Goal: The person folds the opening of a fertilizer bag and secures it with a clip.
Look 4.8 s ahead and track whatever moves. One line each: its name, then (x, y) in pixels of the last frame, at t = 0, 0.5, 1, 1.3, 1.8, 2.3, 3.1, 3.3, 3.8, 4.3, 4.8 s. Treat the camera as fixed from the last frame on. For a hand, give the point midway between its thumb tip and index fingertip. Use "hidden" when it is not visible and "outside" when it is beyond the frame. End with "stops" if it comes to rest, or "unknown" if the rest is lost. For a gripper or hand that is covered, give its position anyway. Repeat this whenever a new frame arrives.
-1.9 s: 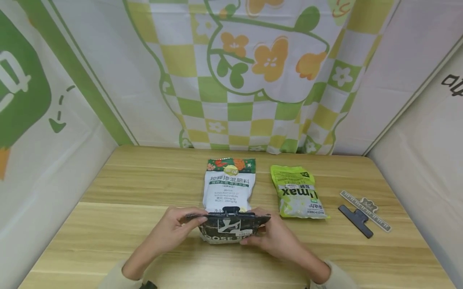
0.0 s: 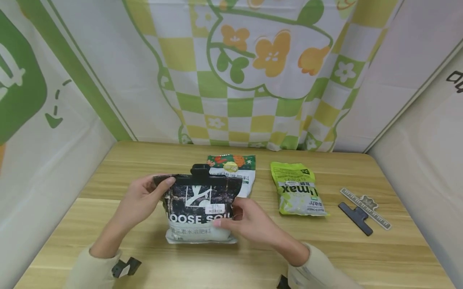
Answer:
black and white Loose Soil bag with black clip: (200, 209) (185, 197) (174, 185) (170, 182) (162, 178) stops
left hand: (170, 178) (159, 165) (152, 157) (146, 157) (137, 155) (138, 160) (139, 163) (139, 163) (139, 168) (135, 162) (140, 151)
right hand: (213, 220) (196, 201) (186, 190) (179, 187) (171, 184) (165, 188) (171, 188) (172, 187) (172, 187) (174, 188) (187, 179)

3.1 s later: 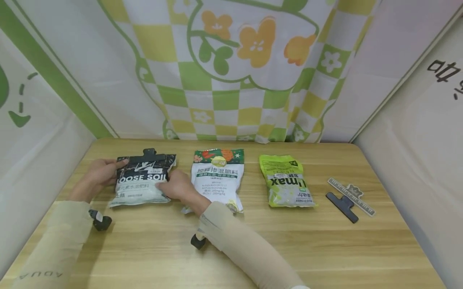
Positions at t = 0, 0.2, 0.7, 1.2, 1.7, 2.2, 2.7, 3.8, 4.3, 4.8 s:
left hand: (122, 161) (122, 162) (122, 167) (117, 160) (122, 149) (158, 153) (175, 163) (189, 169) (192, 171) (198, 174)
right hand: (157, 186) (158, 185) (158, 186) (160, 187) (173, 176) (206, 178) (229, 183) (224, 193) stops

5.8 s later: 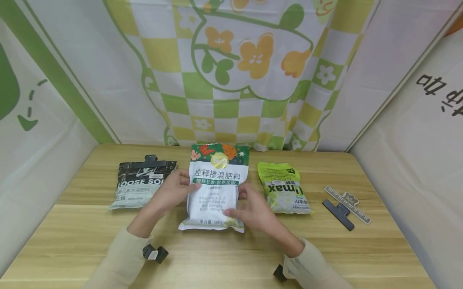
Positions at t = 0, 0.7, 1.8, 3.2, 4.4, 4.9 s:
white fertilizer bag with green floral top: (216, 187) (217, 197) (218, 221) (217, 220) (218, 217) (218, 215)
left hand: (192, 180) (192, 193) (193, 217) (200, 201) (186, 206) (180, 203)
right hand: (223, 200) (229, 210) (226, 223) (226, 203) (232, 199) (234, 200)

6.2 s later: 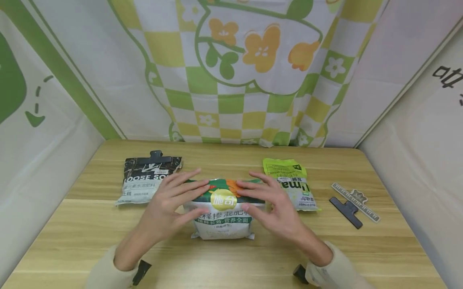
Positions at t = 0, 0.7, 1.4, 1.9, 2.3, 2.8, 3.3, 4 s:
white fertilizer bag with green floral top: (223, 213) (222, 219) (222, 222) stops
left hand: (204, 197) (203, 207) (201, 207) (200, 206) (199, 212) (201, 215) (201, 210) (201, 211)
right hand: (233, 198) (233, 207) (234, 209) (235, 209) (237, 212) (239, 214) (240, 211) (239, 208)

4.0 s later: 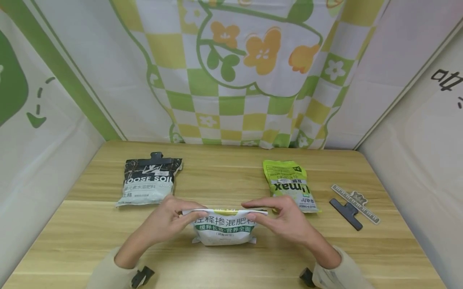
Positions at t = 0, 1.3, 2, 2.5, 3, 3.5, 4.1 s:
right hand: (240, 210) (280, 192) (312, 183) (323, 188) (330, 197) (340, 196) (343, 192)

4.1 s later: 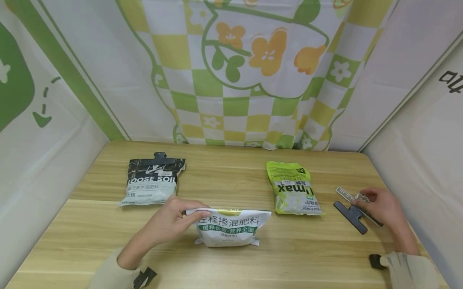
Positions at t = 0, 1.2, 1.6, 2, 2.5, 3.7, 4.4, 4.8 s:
silver metal clip: (360, 204) (360, 204) (363, 200) (361, 197) (355, 190) (328, 183) (304, 178) (291, 177)
right hand: (347, 195) (350, 196) (354, 192) (351, 189) (345, 183) (318, 176) (297, 173) (284, 175)

